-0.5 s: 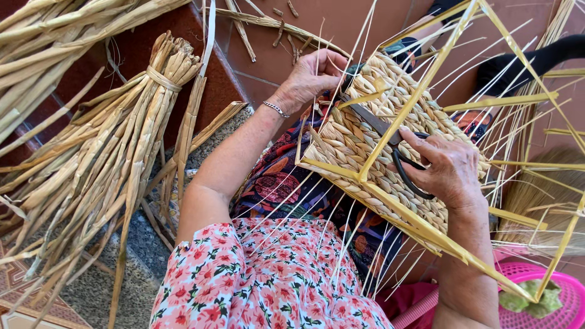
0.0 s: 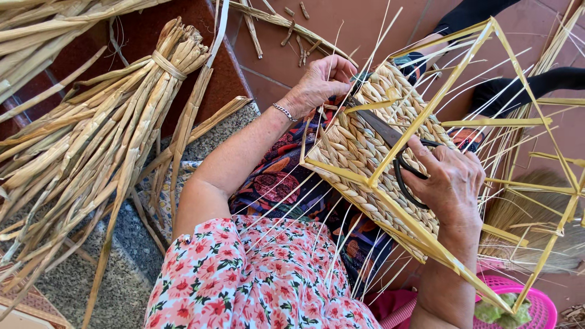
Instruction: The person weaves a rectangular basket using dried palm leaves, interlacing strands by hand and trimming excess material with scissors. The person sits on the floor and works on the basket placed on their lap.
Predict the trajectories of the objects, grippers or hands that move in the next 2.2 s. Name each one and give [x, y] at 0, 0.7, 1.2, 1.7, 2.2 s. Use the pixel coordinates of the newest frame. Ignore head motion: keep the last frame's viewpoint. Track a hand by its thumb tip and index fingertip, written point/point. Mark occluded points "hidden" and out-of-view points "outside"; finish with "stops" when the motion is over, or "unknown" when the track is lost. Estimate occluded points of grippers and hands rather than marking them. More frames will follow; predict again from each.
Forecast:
woven rectangular basket with yellow frame: [388, 151] [391, 155] [394, 166] [400, 196] [399, 185]
black scissors: [395, 143] [388, 145] [414, 210] [385, 299] [353, 241]
small dried leaf offcut: [336, 69] [323, 64] hidden hidden hidden
left hand: [350, 88]/[353, 73] [346, 77]/[345, 64] [289, 93]/[283, 71] [335, 191]/[345, 184] [330, 170]/[339, 169]
right hand: [405, 171]/[408, 138] [393, 169]/[397, 144] [411, 231]/[427, 216] [369, 314]/[391, 300] [340, 258]/[367, 245]

